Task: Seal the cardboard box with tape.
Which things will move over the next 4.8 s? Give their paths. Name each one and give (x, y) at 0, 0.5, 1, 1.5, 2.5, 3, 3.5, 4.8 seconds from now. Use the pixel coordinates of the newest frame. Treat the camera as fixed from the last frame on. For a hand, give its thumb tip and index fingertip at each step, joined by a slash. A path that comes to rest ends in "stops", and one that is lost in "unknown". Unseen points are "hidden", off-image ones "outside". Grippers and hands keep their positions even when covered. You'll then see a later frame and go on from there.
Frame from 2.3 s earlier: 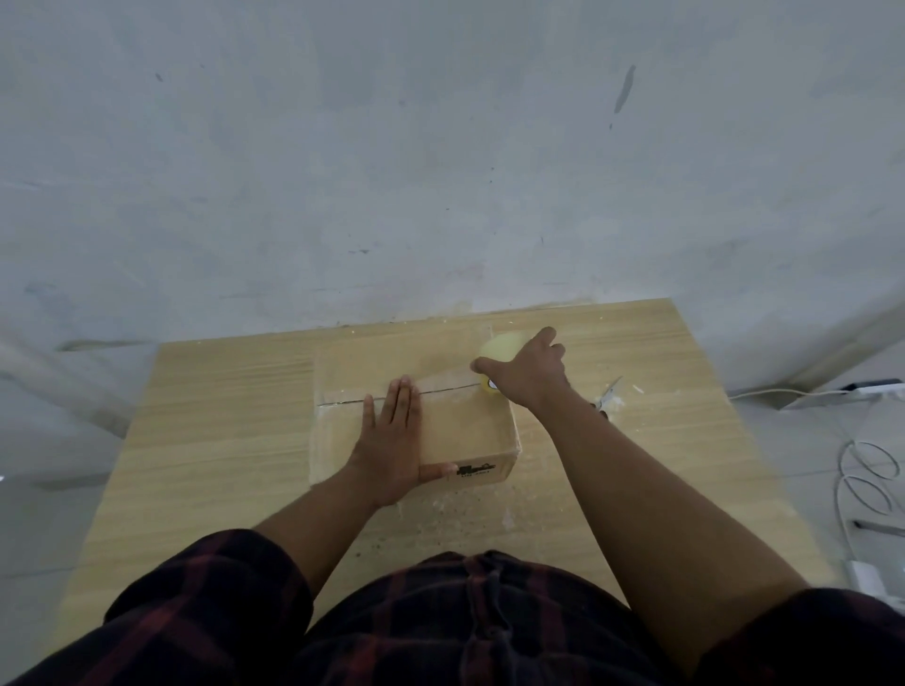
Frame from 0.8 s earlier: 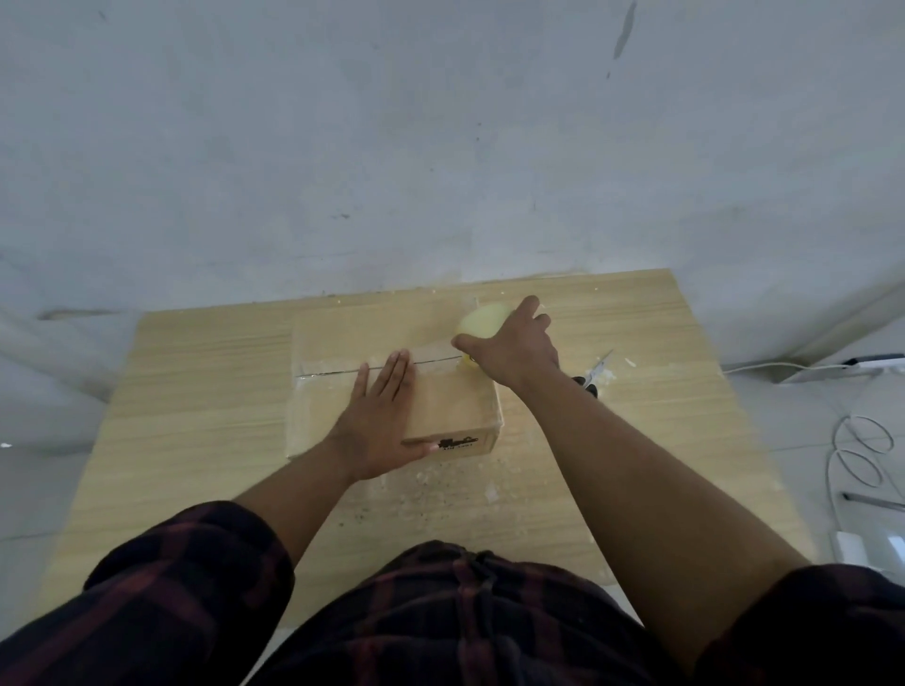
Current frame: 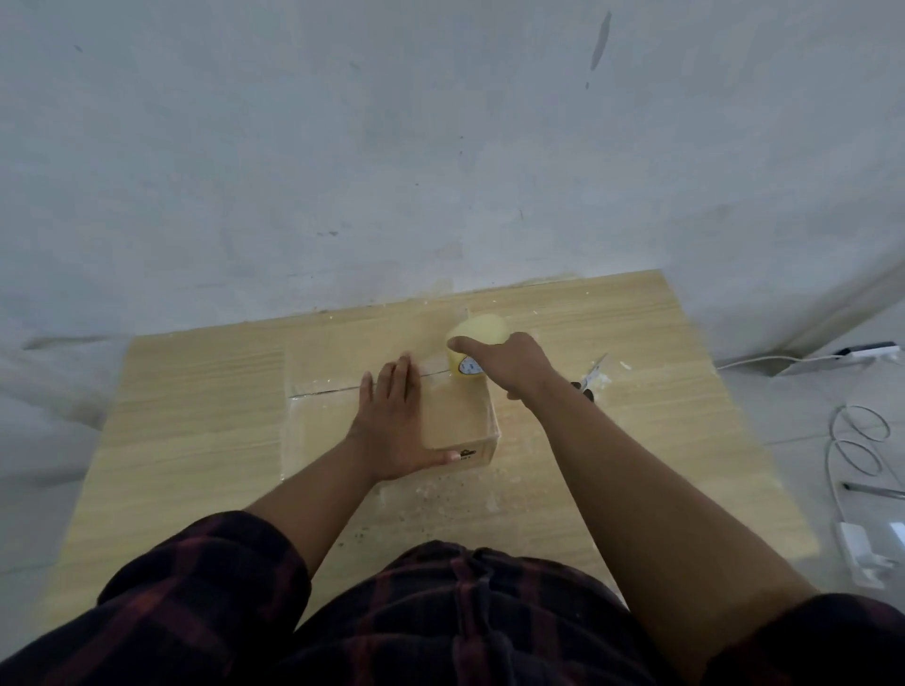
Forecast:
roll of clear yellowish tape: (477, 342) (476, 344) (490, 338) (513, 346) (515, 344) (518, 350) (520, 359) (527, 375)
left hand: (461, 453)/(408, 364) (458, 452)/(424, 378) (457, 458)/(423, 368) (480, 448)/(434, 357) (489, 446)/(452, 362) (489, 446)/(454, 361) (498, 441)/(463, 365) (509, 447)/(473, 357)
right hand: (453, 340)/(487, 357) (447, 344)/(487, 359) (463, 341)/(511, 337) (484, 348)/(540, 342) (482, 349)/(534, 336) (494, 347)/(533, 349) (502, 349)/(519, 370) (503, 370)/(536, 378)

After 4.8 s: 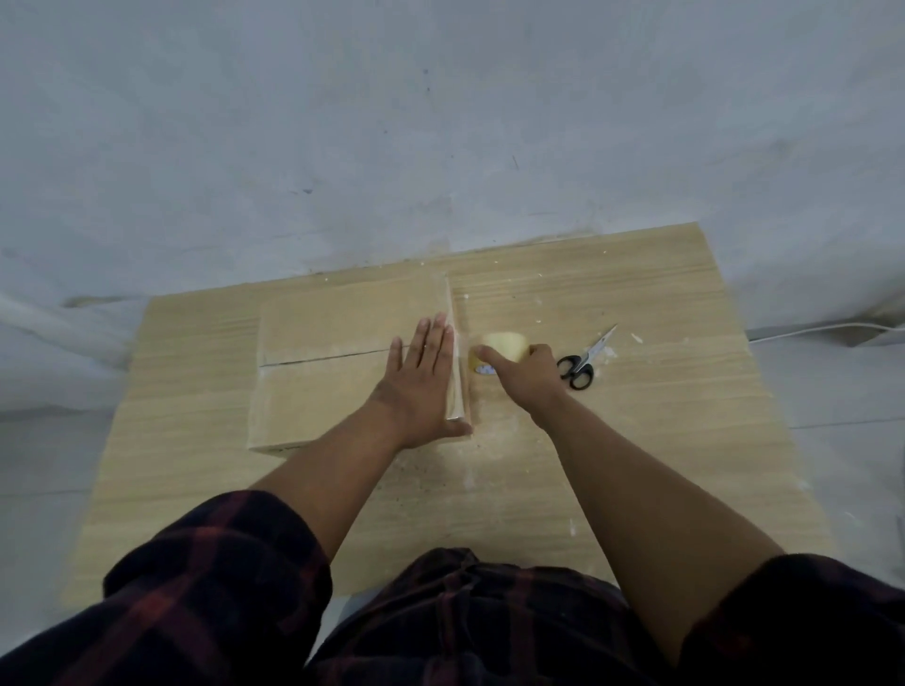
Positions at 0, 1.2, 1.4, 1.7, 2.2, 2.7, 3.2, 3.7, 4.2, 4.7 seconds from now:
roll of clear yellowish tape: (499, 351) (490, 359) (489, 363) (495, 363) (495, 363) (495, 363) (495, 363) (495, 363) (505, 355) (532, 332)
black-handled scissors: (584, 362) (584, 362) (584, 362) (589, 352) (589, 370) (587, 381) (586, 388) (554, 395) (514, 409) (500, 419)
left hand: (476, 427)/(443, 329) (475, 425)/(450, 328) (476, 426)/(453, 328) (476, 427)/(455, 328) (476, 428)/(456, 328) (490, 409)/(456, 330) (487, 412)/(460, 345) (504, 349)/(486, 324) (507, 352)/(500, 341) (520, 330)/(521, 325)
right hand: (476, 343)/(524, 350) (478, 349)/(516, 347) (497, 351)/(527, 351) (559, 360)/(575, 355) (589, 402)/(593, 384) (566, 399)/(575, 413) (568, 406)/(588, 401) (543, 407)/(551, 409) (513, 431)/(510, 425) (500, 435)/(494, 426)

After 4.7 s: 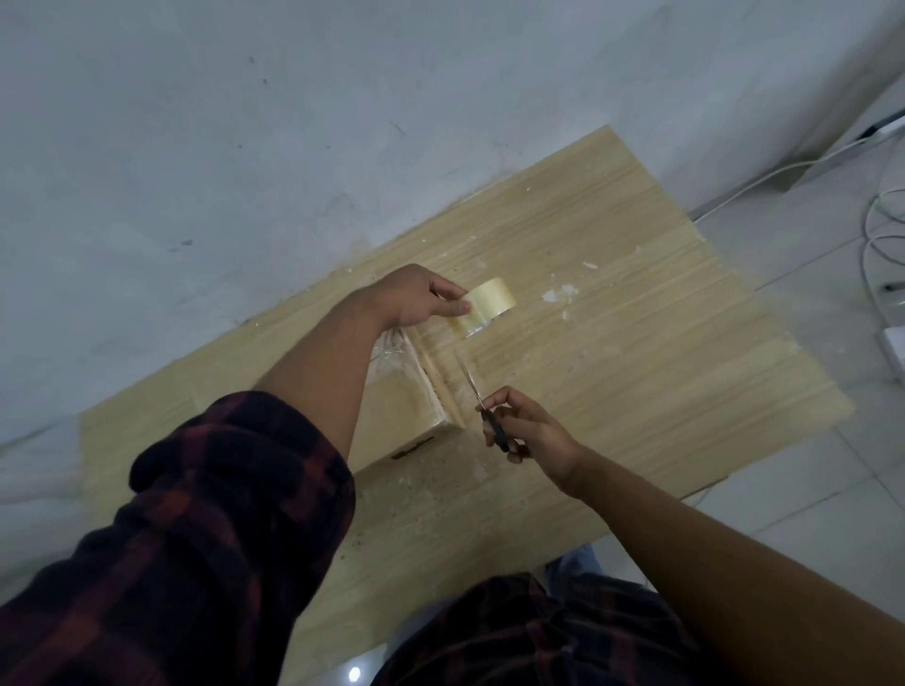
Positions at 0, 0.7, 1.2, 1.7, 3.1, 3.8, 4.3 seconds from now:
roll of clear yellowish tape: (484, 306) (485, 301) (486, 300) (488, 291) (362, 287) (324, 300) (304, 312)
black-handled scissors: (484, 410) (460, 376) (461, 366) (459, 371) (520, 401) stops
left hand: (471, 308)/(470, 300) (470, 305)/(469, 296) (471, 307)/(468, 296) (472, 300)/(471, 291) (352, 311)/(357, 296) (317, 320)/(331, 304) (297, 326)/(314, 308)
right hand: (491, 424)/(482, 416) (457, 382)/(464, 389) (459, 374)/(464, 380) (470, 395)/(467, 388) (432, 369)/(437, 340) (394, 380)/(412, 326) (417, 373)/(439, 384)

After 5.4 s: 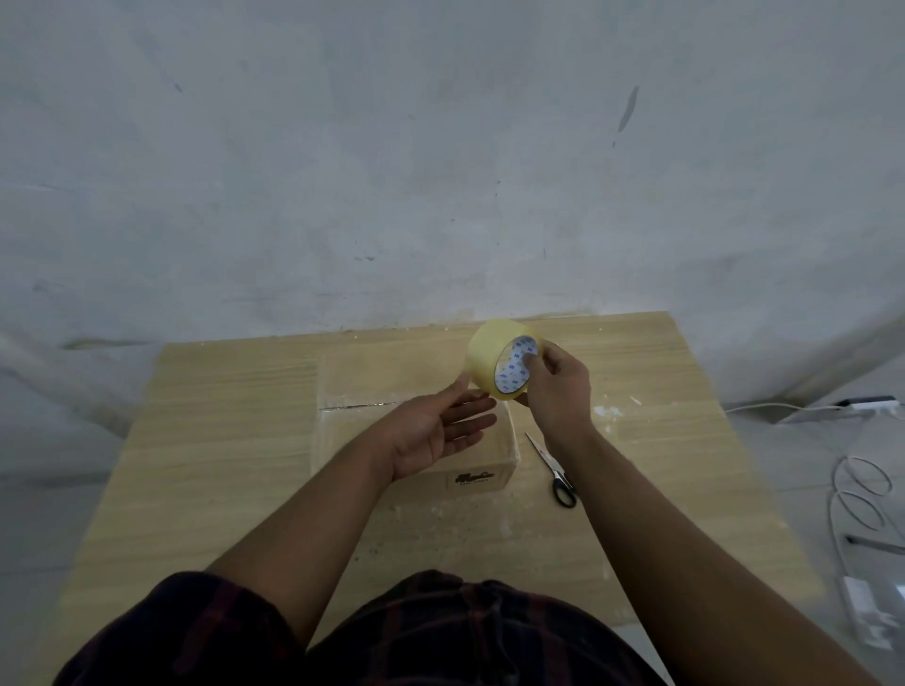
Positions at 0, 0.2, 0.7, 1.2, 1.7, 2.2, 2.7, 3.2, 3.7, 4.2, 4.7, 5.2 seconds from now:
roll of clear yellowish tape: (505, 359) (507, 359) (508, 360) (495, 371) (499, 377) (494, 401) (512, 422) (520, 399) (538, 401) (524, 405) (516, 410) (516, 404)
left hand: (467, 376)/(485, 400) (474, 389)/(483, 397) (472, 389)/(478, 393) (455, 389)/(461, 396) (446, 378)/(446, 385) (449, 394)/(441, 387) (486, 385)/(483, 386) (510, 362)/(507, 360) (519, 354)/(515, 353) (503, 333)/(499, 333) (489, 334)/(488, 332) (491, 332)/(489, 329)
right hand: (531, 361)/(513, 350) (533, 362)/(519, 349) (531, 356)/(529, 337) (520, 381)/(507, 341) (518, 388)/(516, 368) (482, 426)/(509, 407) (523, 388)/(525, 440) (529, 382)/(539, 427) (540, 390)/(539, 426) (525, 384)/(540, 422) (522, 390)/(516, 421) (522, 381)/(519, 413)

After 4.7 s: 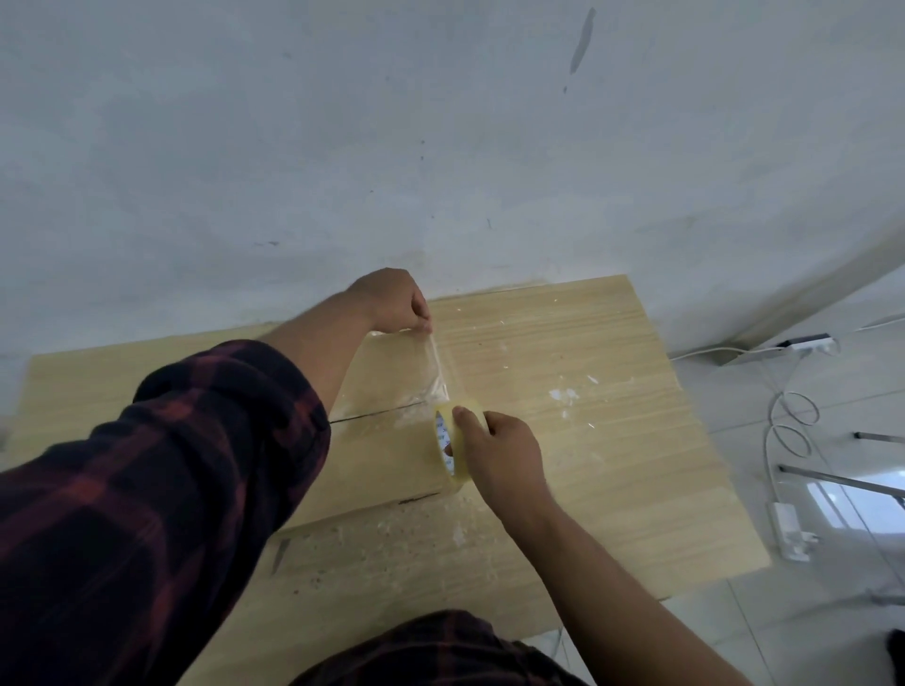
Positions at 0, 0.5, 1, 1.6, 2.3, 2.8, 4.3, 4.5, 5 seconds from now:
roll of clear yellowish tape: (457, 438) (458, 428) (453, 426) (452, 417) (456, 438) (462, 487) (468, 533) stops
left hand: (428, 329)/(427, 326) (430, 326)/(428, 322) (428, 330)/(422, 323) (404, 334)/(412, 329) (399, 348)/(418, 326) (406, 357)/(424, 334) (404, 358)/(424, 337) (421, 363)/(422, 334) (442, 420)/(437, 376)
right hand: (463, 413)/(458, 451) (463, 401)/(461, 438) (460, 396)/(465, 433) (448, 395)/(449, 443) (456, 434)/(452, 454) (472, 463)/(477, 501) (466, 498)/(495, 503) (463, 502)/(483, 507) (459, 505)/(457, 523)

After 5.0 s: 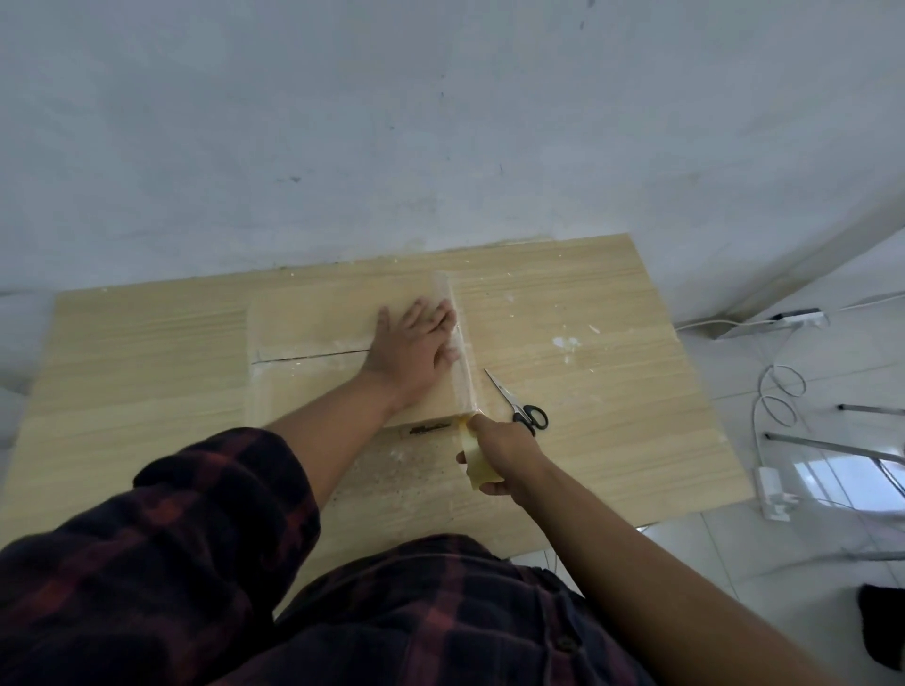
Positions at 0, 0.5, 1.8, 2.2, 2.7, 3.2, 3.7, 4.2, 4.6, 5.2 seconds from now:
roll of clear yellowish tape: (478, 454) (482, 454) (475, 453) (475, 453) (481, 450) (477, 449) (481, 451) (477, 452) (471, 449) (482, 486)
black-handled scissors: (519, 407) (519, 407) (514, 401) (518, 407) (503, 388) (517, 400) (551, 408) (553, 419) (554, 414) (548, 421)
left hand: (456, 347)/(451, 308) (463, 356)/(453, 321) (474, 380)/(456, 330) (464, 401)/(459, 354) (492, 460)/(467, 376) (488, 460)/(474, 386) (488, 450)/(477, 388) (490, 450)/(480, 387) (489, 473)/(475, 402) (498, 475)/(480, 403)
right hand: (471, 422)/(468, 440) (468, 421)/(478, 438) (521, 421)/(524, 405) (523, 421)/(531, 415) (499, 402)/(509, 395) (514, 401)/(524, 405) (559, 411)/(564, 419) (564, 426)/(568, 429) stops

